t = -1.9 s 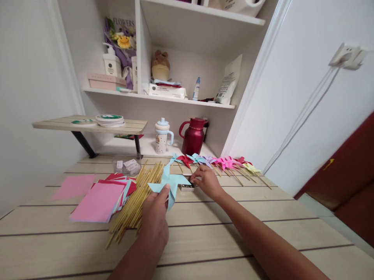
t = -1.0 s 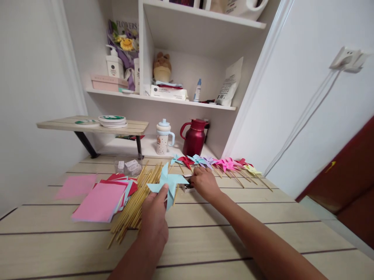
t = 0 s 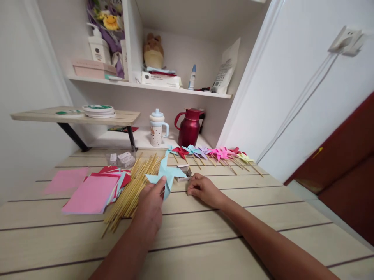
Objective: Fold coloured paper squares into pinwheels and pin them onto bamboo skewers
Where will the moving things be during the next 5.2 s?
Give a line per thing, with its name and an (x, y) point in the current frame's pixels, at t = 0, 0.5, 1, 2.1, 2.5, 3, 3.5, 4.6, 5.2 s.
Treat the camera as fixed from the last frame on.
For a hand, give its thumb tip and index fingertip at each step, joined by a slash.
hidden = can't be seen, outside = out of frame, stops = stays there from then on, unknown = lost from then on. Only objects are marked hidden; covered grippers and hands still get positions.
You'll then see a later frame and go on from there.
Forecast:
light blue paper pinwheel: (166, 175) (172, 178) (178, 182) (188, 189) (189, 189) (189, 187) (189, 188) (169, 174) (170, 175)
left hand: (167, 179)/(167, 179) (174, 182)/(173, 184) (180, 183)/(179, 184) (189, 189)/(189, 189) (192, 191)/(190, 187) (192, 191)/(190, 186) (193, 188)/(189, 183) (171, 176)/(168, 173) (171, 176)/(170, 174)
right hand: (189, 191)/(189, 195) (198, 191)/(194, 191) (200, 177)/(195, 176) (192, 192)/(195, 192) (194, 191)/(197, 193) (195, 190)/(197, 191) (195, 189)/(199, 191) (195, 191)/(195, 191) (193, 201)/(192, 206)

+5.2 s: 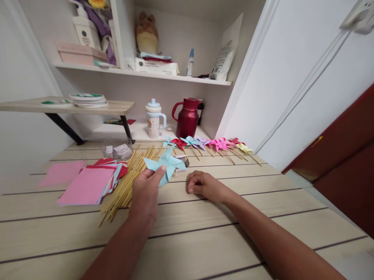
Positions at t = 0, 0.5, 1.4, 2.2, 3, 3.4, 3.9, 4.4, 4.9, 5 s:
light blue paper pinwheel: (166, 165) (172, 166) (171, 165) (170, 166) (171, 167) (172, 166) (174, 167) stops
metal thumbtack: (188, 186) (188, 186) (188, 186) (193, 201) hidden hidden hidden hidden hidden hidden
left hand: (167, 166)/(165, 164) (171, 167)/(172, 168) (172, 168)/(171, 168) (173, 167)/(172, 167) (175, 168)/(174, 168) (176, 168)/(174, 169) (178, 169)/(175, 173) (176, 169)/(170, 179) stops
right hand: (190, 190)/(189, 195) (192, 206)/(194, 200) (194, 195)/(191, 197) (195, 201)/(192, 202) (197, 207)/(194, 204) (197, 208)/(195, 205) (193, 199)/(192, 200) (194, 192)/(191, 193) stops

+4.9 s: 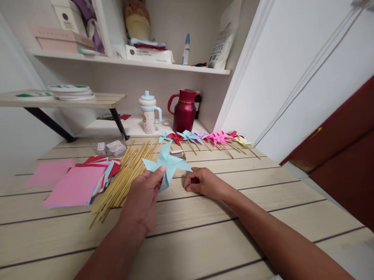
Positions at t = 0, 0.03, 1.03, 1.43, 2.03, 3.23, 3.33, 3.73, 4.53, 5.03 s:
light blue paper pinwheel: (167, 164) (167, 164) (171, 168) (174, 170) (177, 172) (184, 172) (184, 172) (185, 174) (187, 181) (191, 186)
left hand: (169, 167)/(162, 177) (169, 167)/(163, 176) (172, 168)/(169, 164) (177, 172)/(172, 166) (180, 174)/(177, 173) (178, 174)/(178, 176) (177, 175)/(177, 176) (177, 176)/(179, 177) (173, 180)/(181, 177) (170, 182)/(180, 178)
right hand: (188, 189)/(186, 190) (188, 189)/(186, 190) (188, 173)/(189, 176) (185, 176)/(186, 177) (184, 174)/(187, 179) (186, 175)/(196, 174) (187, 175)/(199, 172) (184, 175)/(185, 170) (191, 177)/(189, 177) (195, 181)/(191, 183)

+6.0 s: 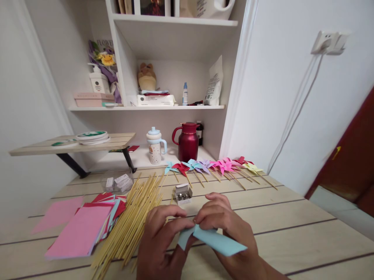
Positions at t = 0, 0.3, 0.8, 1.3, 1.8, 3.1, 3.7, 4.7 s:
light blue paper pinwheel: (203, 236) (204, 236) (204, 238) (200, 236) (187, 219) (204, 235) (208, 199) (205, 203)
left hand: (191, 230)/(192, 225) (186, 230)/(193, 227) (181, 232)/(194, 229) (177, 232)/(189, 227) (187, 219)/(184, 214) (181, 229)/(194, 229) (168, 212)/(173, 206) (126, 212)/(127, 215)
right hand: (204, 226)/(201, 233) (204, 228)/(200, 230) (204, 228)/(199, 232) (202, 227)/(195, 229) (188, 220)/(193, 222) (207, 224)/(200, 228) (209, 200)/(211, 199) (206, 202)/(208, 201)

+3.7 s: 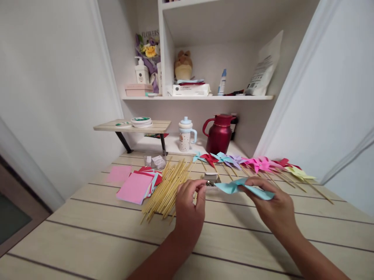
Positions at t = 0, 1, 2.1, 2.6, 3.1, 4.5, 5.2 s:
light blue paper pinwheel: (241, 187) (237, 190) (232, 191) (227, 196) (227, 196) (257, 184) (249, 190)
bamboo skewer: hidden hidden hidden hidden hidden (223, 189) (196, 182)
left hand: (203, 187)/(207, 184) (164, 181)/(164, 184) (161, 184)/(161, 184) (161, 182)/(162, 186) (171, 185)/(172, 185) (223, 192)/(225, 201) (195, 178)/(198, 186)
right hand: (242, 188)/(244, 187) (239, 189)/(240, 189) (235, 192)/(236, 191) (230, 196)/(231, 195) (229, 197)/(231, 196) (258, 183)/(261, 183) (249, 188)/(252, 187)

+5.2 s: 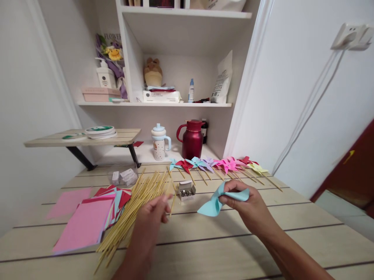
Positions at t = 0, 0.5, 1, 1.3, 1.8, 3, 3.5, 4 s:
light blue paper pinwheel: (220, 199) (218, 206) (216, 225) (217, 231) (216, 234) (214, 236) (217, 232) (216, 232)
bamboo skewer: (168, 199) (149, 185) (190, 210) (194, 209) (191, 209) (190, 212) (194, 216) (198, 219)
left hand: (166, 195)/(171, 204) (149, 190)/(153, 188) (193, 213)/(193, 218) (196, 219)/(195, 231) (191, 212)/(196, 221) (184, 216)/(188, 210) (183, 221)/(192, 213) (183, 224)/(194, 215)
right hand: (219, 198)/(222, 196) (218, 203)/(222, 202) (232, 222)/(217, 219) (234, 227)/(216, 223) (229, 231)/(217, 226) (228, 232)/(212, 227) (223, 228)/(217, 225) (222, 225)/(215, 226)

